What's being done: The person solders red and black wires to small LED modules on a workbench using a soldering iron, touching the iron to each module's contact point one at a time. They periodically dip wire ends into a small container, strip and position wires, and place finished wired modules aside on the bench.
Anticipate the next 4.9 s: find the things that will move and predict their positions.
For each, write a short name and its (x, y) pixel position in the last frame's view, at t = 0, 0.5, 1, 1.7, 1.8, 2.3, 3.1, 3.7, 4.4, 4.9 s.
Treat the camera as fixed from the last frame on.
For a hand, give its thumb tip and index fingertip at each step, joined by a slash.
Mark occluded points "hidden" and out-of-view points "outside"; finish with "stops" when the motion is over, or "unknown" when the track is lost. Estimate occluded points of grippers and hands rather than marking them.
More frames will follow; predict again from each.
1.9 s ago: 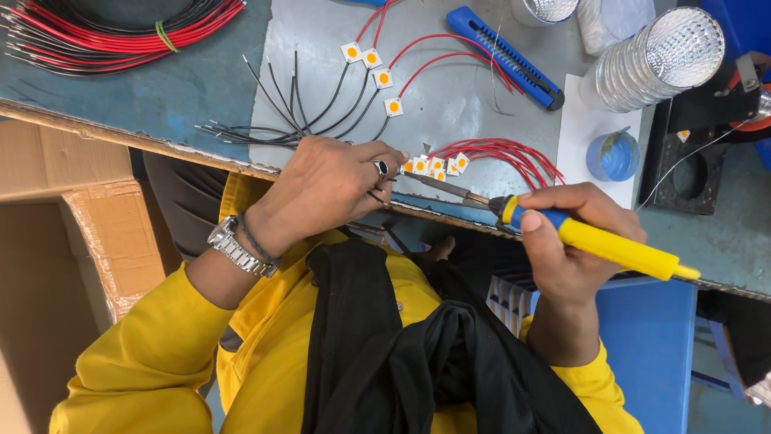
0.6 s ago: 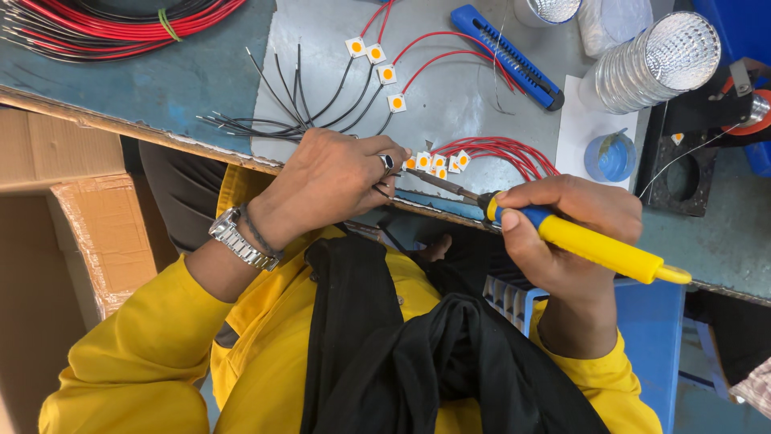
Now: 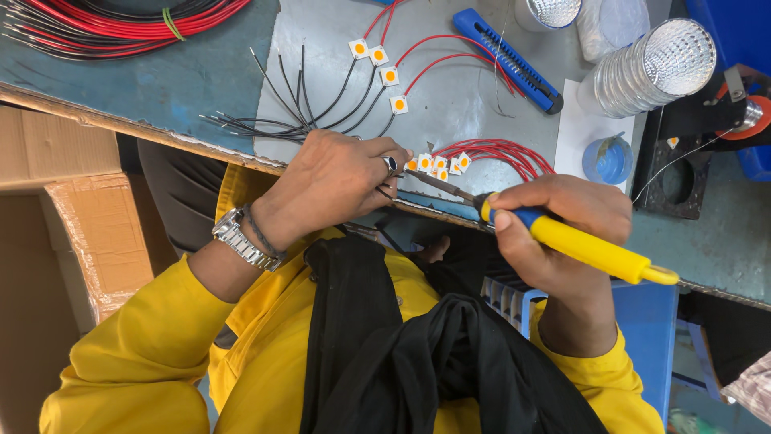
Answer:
yellow and blue soldering iron: (540, 224) (633, 214) (628, 162) (626, 159) (627, 159) (644, 172) (468, 161) (468, 152) (461, 131) (453, 141)
small bunch of black wires: (340, 157) (335, 153) (330, 155) (329, 153) (329, 152) (328, 152) (323, 143) (332, 163) (327, 154) (331, 159)
white LED module with red lead: (411, 163) (411, 163) (411, 163) (411, 163) (411, 163) (411, 163) (411, 163) (418, 162) (415, 110) (415, 110)
white LED module with red lead: (425, 162) (425, 162) (425, 162) (425, 162) (425, 162) (425, 162) (425, 162) (434, 179) (427, 161) (403, 163)
left hand: (388, 173)/(394, 165) (385, 173)/(391, 162) (379, 175)/(386, 164) (382, 173)/(380, 166) (381, 170)/(381, 164) (384, 169)/(379, 166) (383, 138)/(385, 125) (385, 181)/(400, 167) (387, 163)/(404, 143) (379, 169)/(377, 162)
right hand: (499, 206)/(507, 199) (598, 192)/(598, 189) (623, 145)/(619, 144) (614, 144)/(612, 138) (615, 143)/(614, 135) (637, 154)/(636, 145) (443, 186)/(451, 165) (422, 187)/(450, 164) (420, 169)/(441, 142) (412, 174)/(429, 153)

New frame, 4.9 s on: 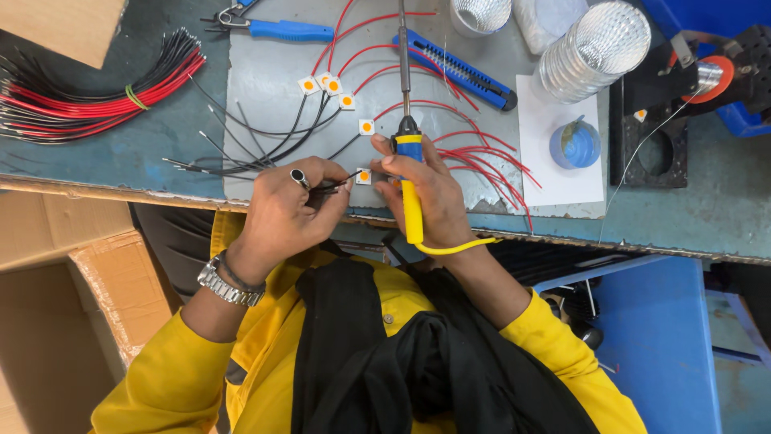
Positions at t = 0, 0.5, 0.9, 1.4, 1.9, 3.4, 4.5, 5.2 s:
yellow and blue soldering iron: (410, 147) (405, 156) (468, 184) (537, 202) (503, 207) (481, 225) (488, 215) (498, 217)
left hand: (345, 186)/(341, 179) (349, 204)/(340, 199) (349, 194)/(351, 181) (354, 188)/(357, 175) (351, 189)/(349, 183) (353, 198)/(361, 176) (352, 205)/(360, 181) (354, 206)/(362, 180)
right hand: (379, 185)/(386, 162) (377, 186)/(385, 168) (445, 194)/(455, 158) (524, 191)/(526, 183) (473, 198)/(480, 191) (444, 220)/(444, 205) (453, 212)/(452, 195) (464, 210)/(465, 198)

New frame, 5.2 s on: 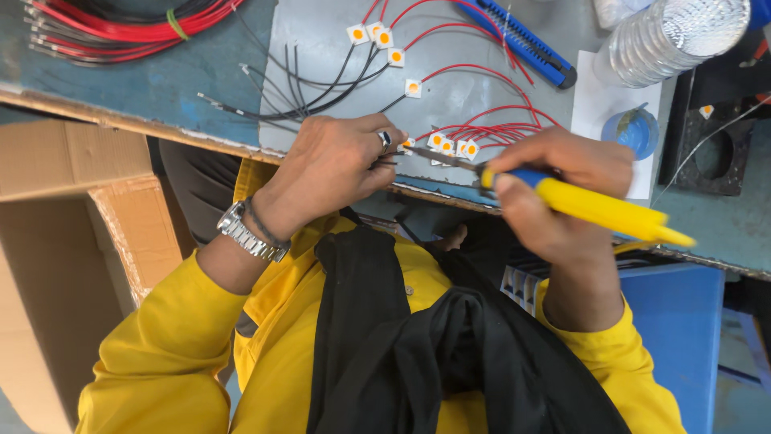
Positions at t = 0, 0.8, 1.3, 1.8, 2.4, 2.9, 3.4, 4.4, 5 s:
yellow and blue soldering iron: (542, 188) (676, 127) (684, 124) (684, 122) (716, 155) (653, 151) (643, 146) (641, 183) (607, 200)
small bunch of black wires: (335, 142) (337, 137) (336, 138) (334, 138) (303, 121) (305, 109) (347, 134) (373, 140) (374, 137)
white LED module with red lead: (407, 143) (411, 143) (409, 144) (409, 143) (390, 85) (396, 55) stops
left hand: (386, 164)/(398, 139) (389, 161)/(394, 143) (389, 164)/(390, 147) (389, 161)/(392, 142) (371, 112)/(361, 105) (370, 100)/(372, 83) (404, 135)/(405, 109) (425, 161)/(435, 143) (426, 154)/(439, 134)
right hand: (507, 177)/(508, 165) (683, 117)/(673, 112) (687, 116)/(677, 108) (683, 114)/(675, 108) (759, 157)/(719, 149) (687, 144)/(664, 147) (678, 140)/(653, 146) (683, 179)/(651, 178) (593, 180)/(584, 179)

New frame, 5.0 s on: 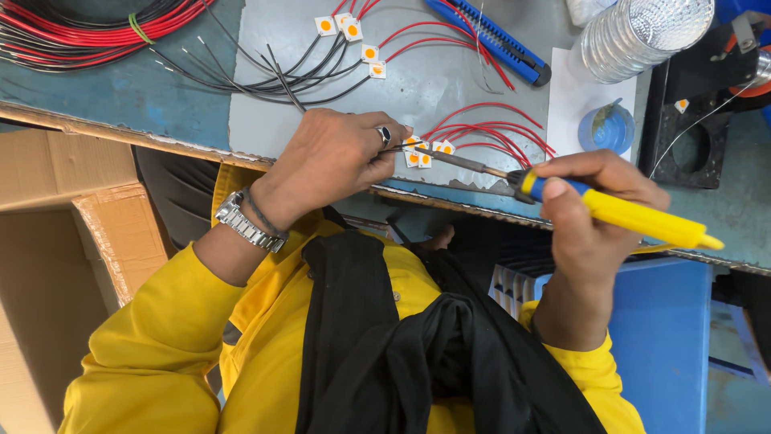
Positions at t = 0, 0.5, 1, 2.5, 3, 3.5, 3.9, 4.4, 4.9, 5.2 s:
yellow and blue soldering iron: (572, 197) (546, 183) (518, 187) (536, 176) (528, 172) (615, 178) (654, 140) (635, 129) (661, 140) (671, 172)
small bunch of black wires: (337, 137) (333, 132) (335, 137) (323, 136) (322, 132) (320, 135) (319, 138) (321, 137) (302, 120) (295, 143)
white LED module with red lead: (412, 143) (409, 138) (409, 143) (402, 139) (402, 136) (403, 140) (401, 142) (404, 140) (404, 107) (401, 124)
left hand: (391, 154)/(405, 133) (387, 149)/(399, 128) (387, 157)/(403, 130) (379, 153)/(383, 136) (380, 149)/(377, 136) (377, 153)/(378, 140) (376, 155)/(380, 140) (377, 156)/(381, 140) (369, 122)/(366, 103) (364, 135)/(363, 135)
right hand: (557, 177)/(549, 176) (518, 164)/(516, 161) (480, 163)/(485, 162) (502, 159)/(519, 160) (493, 155)/(511, 156) (590, 154)/(604, 159) (641, 115)/(651, 122) (623, 106)/(626, 115) (657, 119)/(664, 125) (680, 150)/(674, 162)

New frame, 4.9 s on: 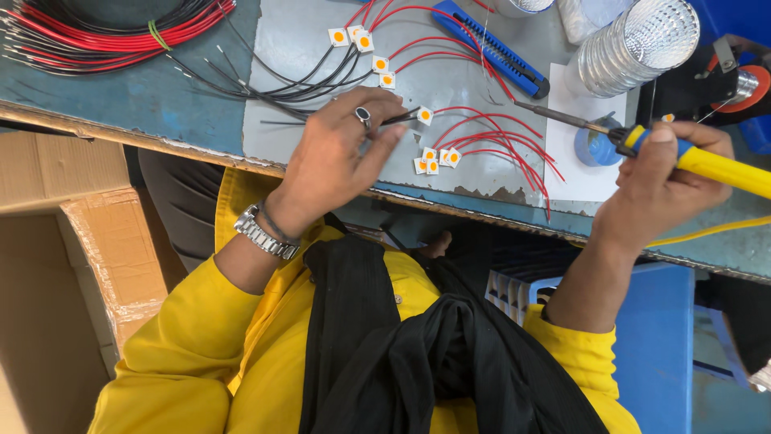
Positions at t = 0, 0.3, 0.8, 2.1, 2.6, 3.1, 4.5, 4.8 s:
yellow and blue soldering iron: (669, 149) (679, 179) (665, 196) (616, 197) (558, 204) (549, 206) (559, 197) (550, 201)
small bunch of black wires: (337, 125) (330, 147) (355, 185) (354, 195) (352, 198) (351, 195) (349, 193) (345, 192)
white LED module with red lead: (424, 116) (456, 127) stops
left hand: (401, 129)/(399, 110) (395, 140)/(395, 141) (410, 190)/(407, 187) (418, 200)/(408, 190) (412, 197)/(403, 193) stops
right hand: (665, 130)/(670, 135) (688, 159)/(681, 170) (672, 180)/(678, 183) (606, 186)/(609, 187) (531, 189)/(539, 190) (513, 190)/(526, 184) (524, 180)/(533, 184) (518, 188)/(529, 184)

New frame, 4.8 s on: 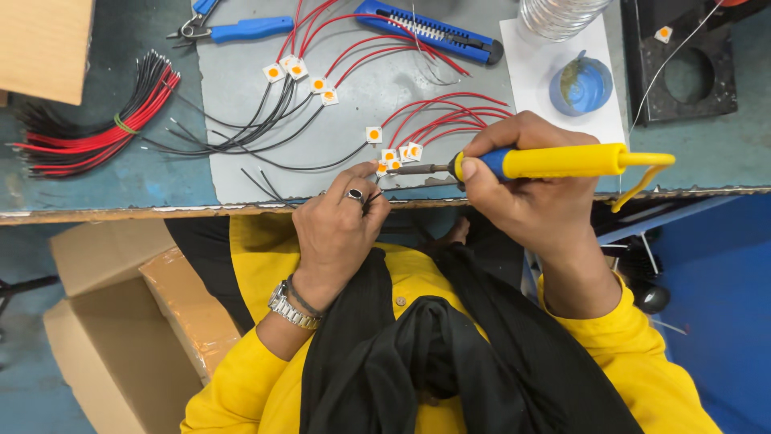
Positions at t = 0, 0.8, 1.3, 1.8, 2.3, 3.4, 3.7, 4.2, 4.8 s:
yellow and blue soldering iron: (506, 164) (512, 148) (529, 133) (547, 139) (542, 148) (502, 189) (485, 194) (508, 184) (503, 179)
small bunch of black wires: (313, 207) (265, 168) (306, 195) (319, 190) (310, 194) (309, 188) stops
white LED module with red lead: (381, 169) (348, 124) (348, 113) stops
white LED module with red lead: (389, 156) (389, 156) (389, 156) (389, 158) (381, 168) stops
left hand: (378, 193)/(369, 193) (332, 157)/(321, 135) (366, 171)/(365, 153) (378, 176)/(370, 175) (366, 183)/(362, 180) (367, 182)/(365, 171) (368, 182)/(368, 168) (369, 185)/(368, 171) (368, 188)/(366, 176)
right hand: (467, 160)/(479, 152) (485, 173)/(503, 120) (517, 153)/(530, 117) (533, 157)/(544, 124) (525, 170)/(543, 120) (463, 177)/(472, 168) (443, 184)/(454, 177) (466, 171)/(478, 166) (461, 166)/(476, 163)

